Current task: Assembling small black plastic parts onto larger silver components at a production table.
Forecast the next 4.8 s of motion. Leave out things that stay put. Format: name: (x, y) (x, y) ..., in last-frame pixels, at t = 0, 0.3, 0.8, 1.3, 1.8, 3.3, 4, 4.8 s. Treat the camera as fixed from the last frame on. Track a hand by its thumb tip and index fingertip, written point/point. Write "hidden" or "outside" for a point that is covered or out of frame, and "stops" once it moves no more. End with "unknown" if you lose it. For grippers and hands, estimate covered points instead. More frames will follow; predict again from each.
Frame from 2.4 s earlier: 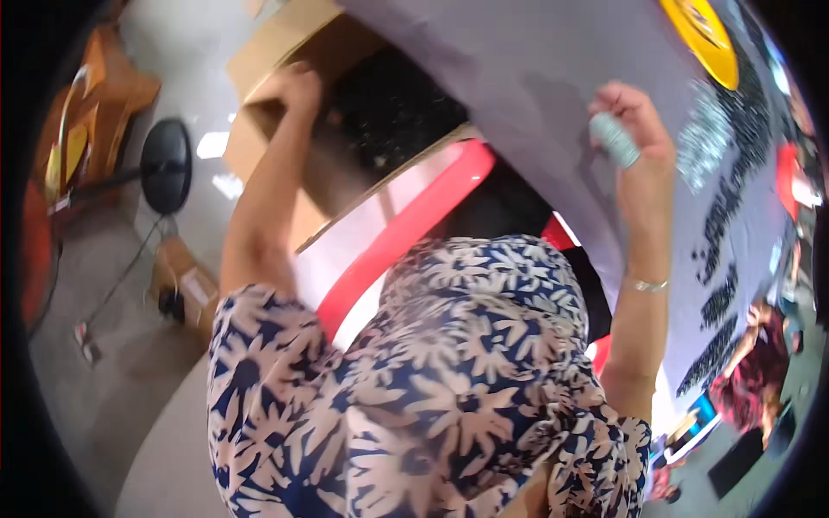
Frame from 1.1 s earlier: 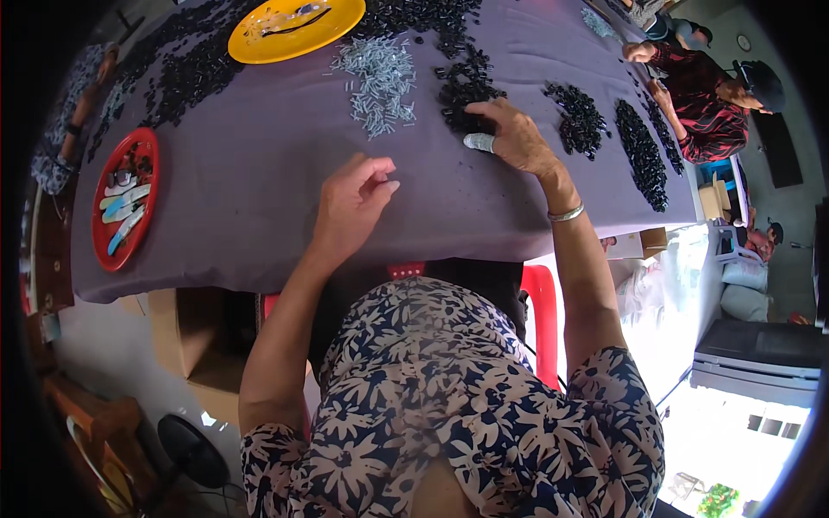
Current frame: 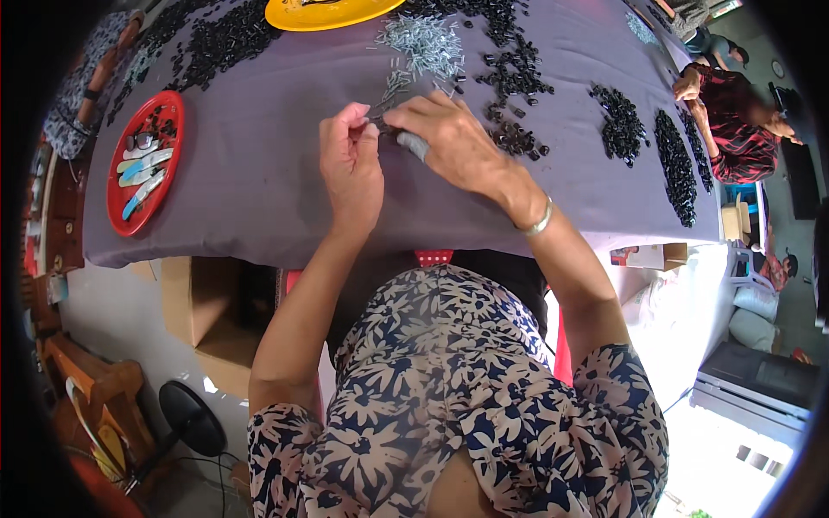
left hand: (370, 129)/(368, 110) (388, 133)/(388, 116) (383, 135)/(382, 116) (396, 139)/(388, 121) (388, 135)/(384, 121) stops
right hand: (407, 146)/(394, 119) (430, 183)/(417, 142) (559, 149)/(561, 137) (527, 128)/(515, 114) (550, 164)/(543, 152) (578, 149)/(575, 135) (573, 164)/(572, 152) (547, 134)/(535, 124)

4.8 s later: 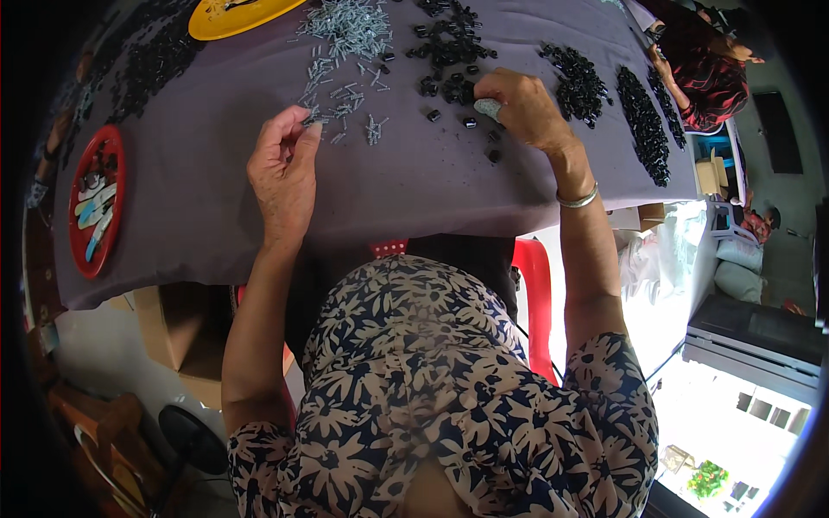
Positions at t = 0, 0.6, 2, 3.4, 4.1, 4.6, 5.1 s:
small black plastic part: hidden (366, 136) (326, 126) (344, 132) (344, 131) (337, 130) (317, 130)
small silver pin: hidden hidden hidden (357, 128) (348, 128) (336, 128) (323, 129)
left hand: (317, 126)/(309, 111) (360, 164)/(356, 131) (328, 132)/(325, 125) (348, 142)/(344, 130) (347, 141)/(344, 133) (340, 138)/(337, 130) (319, 138)/(322, 121)
right hand: (496, 102)/(481, 92) (362, 153)/(364, 136) (427, 112)/(392, 106) (403, 114)/(361, 114) (351, 130)/(354, 119) (353, 124)/(344, 118) (414, 143)/(413, 123)

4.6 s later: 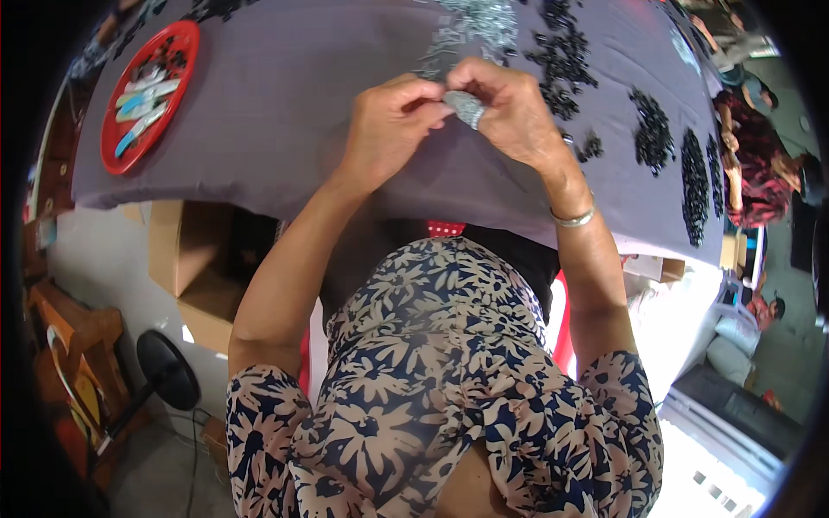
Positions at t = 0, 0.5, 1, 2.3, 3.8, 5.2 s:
small black plastic part: (442, 101) (473, 94) (494, 150) (471, 139) (462, 142) (347, 77)
small black plastic part: hidden hidden hidden (516, 138) (463, 143) hidden
small silver pin: (443, 99) (431, 96) (461, 150) (463, 138) hidden hidden
left hand: (443, 110)/(442, 101) (425, 103)/(433, 87) (455, 153)/(459, 140) (456, 146)/(455, 133) (462, 160)/(455, 145) (333, 77)/(329, 67)
right hand: (457, 101)/(452, 93) (512, 139)/(518, 121) (600, 155)/(601, 142) (523, 146)/(518, 130) (469, 149)/(470, 139) (620, 141)/(616, 134)

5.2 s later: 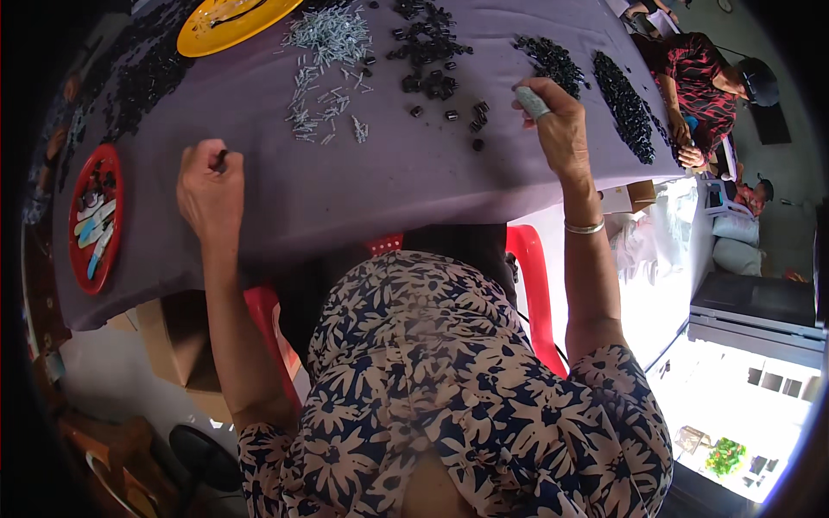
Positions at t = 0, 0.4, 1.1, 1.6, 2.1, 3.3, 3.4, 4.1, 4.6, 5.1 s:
small black plastic part: hidden hidden hidden hidden hidden (325, 125) (314, 141) (303, 146) stops
left hand: (230, 152)/(223, 145) (211, 155)/(193, 143) (319, 154)/(316, 142) (318, 155)/(313, 141) (319, 155)/(315, 140) (318, 156)/(312, 136) (316, 160)/(313, 136) (303, 151)/(301, 138) stops
right hand: (517, 94)/(511, 89) (497, 118)/(491, 106) (457, 87)/(447, 77) (463, 80)/(455, 69) (463, 96)/(452, 89) (336, 127)/(335, 119) (322, 142)/(321, 135) (399, 80)/(392, 72) (379, 123)/(377, 113) (412, 95)/(406, 90)

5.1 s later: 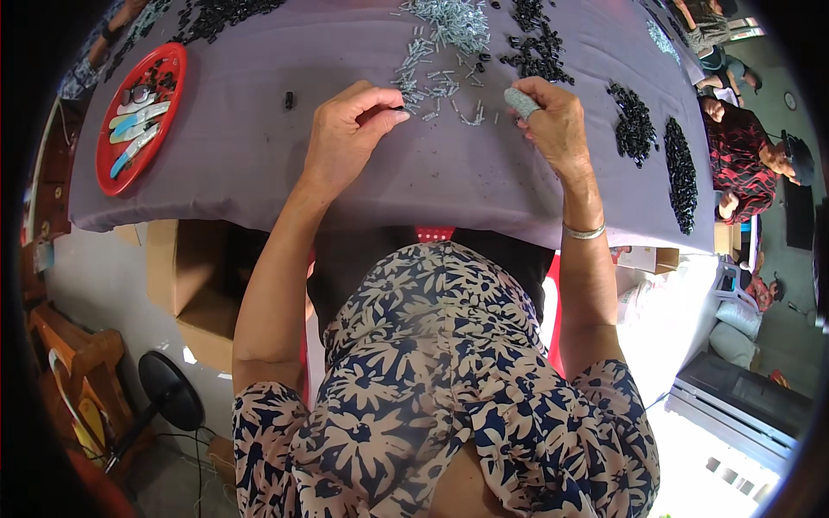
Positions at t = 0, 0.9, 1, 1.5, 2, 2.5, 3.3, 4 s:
small black plastic part: (402, 109) (403, 110) (402, 110) (426, 117) (428, 121) (426, 121) (424, 129) (421, 136)
small silver pin: hidden hidden hidden (444, 114) (432, 116) (428, 117) (426, 127) (424, 135)
left hand: (401, 117)/(399, 103) (404, 116)/(397, 107) (403, 116)/(397, 106) (429, 126)/(424, 115) (427, 130)/(422, 121) (428, 131)/(420, 123) (412, 134)/(411, 124) (419, 142)/(417, 134)
right hand: (512, 101)/(507, 94) (509, 91)/(497, 78) (514, 93)/(503, 79) (457, 114)/(453, 107) (443, 115)/(439, 103) (436, 116)/(436, 106) (429, 124)/(423, 114) (574, 114)/(566, 100)

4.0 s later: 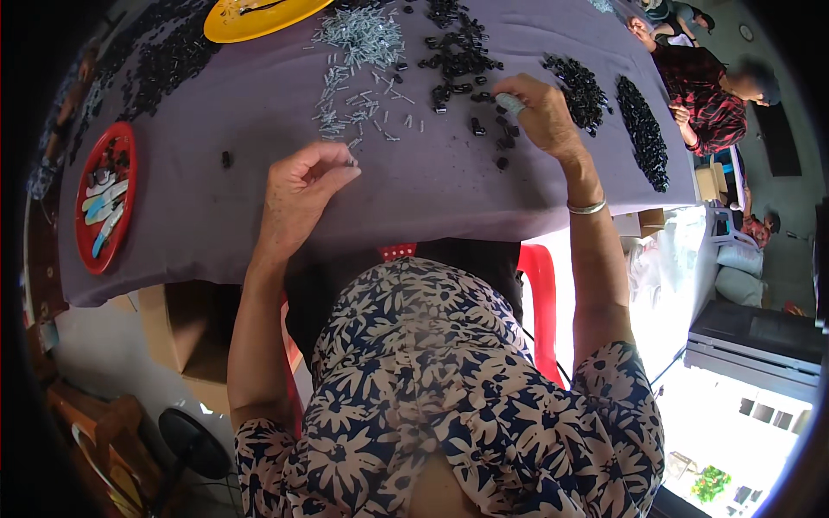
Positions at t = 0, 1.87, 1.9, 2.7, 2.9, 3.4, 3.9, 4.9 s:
small black plastic part: (352, 163) (352, 161) (353, 160) (354, 152) (356, 151) (354, 151) (391, 181) hidden
small black plastic part: (483, 97) (483, 97) (483, 97) (370, 129) (362, 140) (361, 147) (396, 179) hidden
small silver pin: (355, 162) (354, 160) (354, 159) (358, 146) (358, 145) hidden hidden hidden
left hand: (352, 170)/(348, 162) (350, 170)/(352, 160) (350, 170)/(352, 159) (356, 160)/(352, 150) (355, 161)/(352, 150) (362, 159)/(352, 139) (390, 191)/(387, 141) (384, 190)/(386, 158)
right hand: (511, 99)/(499, 87) (521, 105)/(504, 96) (522, 107)/(504, 97) (382, 129)/(368, 120) (385, 135)/(358, 126) (391, 143)/(359, 135) (399, 180)/(392, 176) (396, 171)/(400, 170)

